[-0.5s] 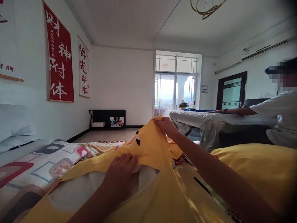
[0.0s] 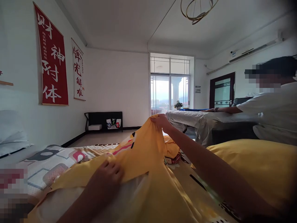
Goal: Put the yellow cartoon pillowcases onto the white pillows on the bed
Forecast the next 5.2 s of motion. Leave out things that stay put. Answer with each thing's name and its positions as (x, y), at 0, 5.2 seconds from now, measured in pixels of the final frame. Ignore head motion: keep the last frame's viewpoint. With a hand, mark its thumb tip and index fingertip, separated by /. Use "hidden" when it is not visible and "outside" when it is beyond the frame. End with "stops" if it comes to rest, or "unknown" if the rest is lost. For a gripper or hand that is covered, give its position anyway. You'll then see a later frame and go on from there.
yellow cartoon pillowcase: (130, 166) (94, 207)
white pillow: (74, 199) (95, 185)
left hand: (114, 174)/(118, 181) (68, 198)/(60, 216)
right hand: (150, 119)/(153, 121) (135, 182)/(131, 172)

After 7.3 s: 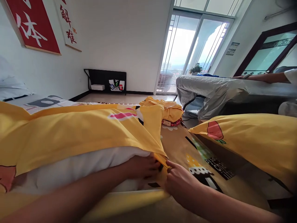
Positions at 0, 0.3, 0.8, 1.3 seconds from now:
right hand: (168, 190)/(170, 201) (170, 189)/(173, 200) (171, 188)/(172, 193) (172, 190)/(171, 192)

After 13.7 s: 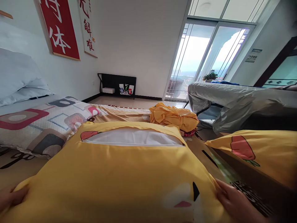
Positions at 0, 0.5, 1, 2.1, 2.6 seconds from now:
white pillow: (132, 138) (133, 141) (134, 144) stops

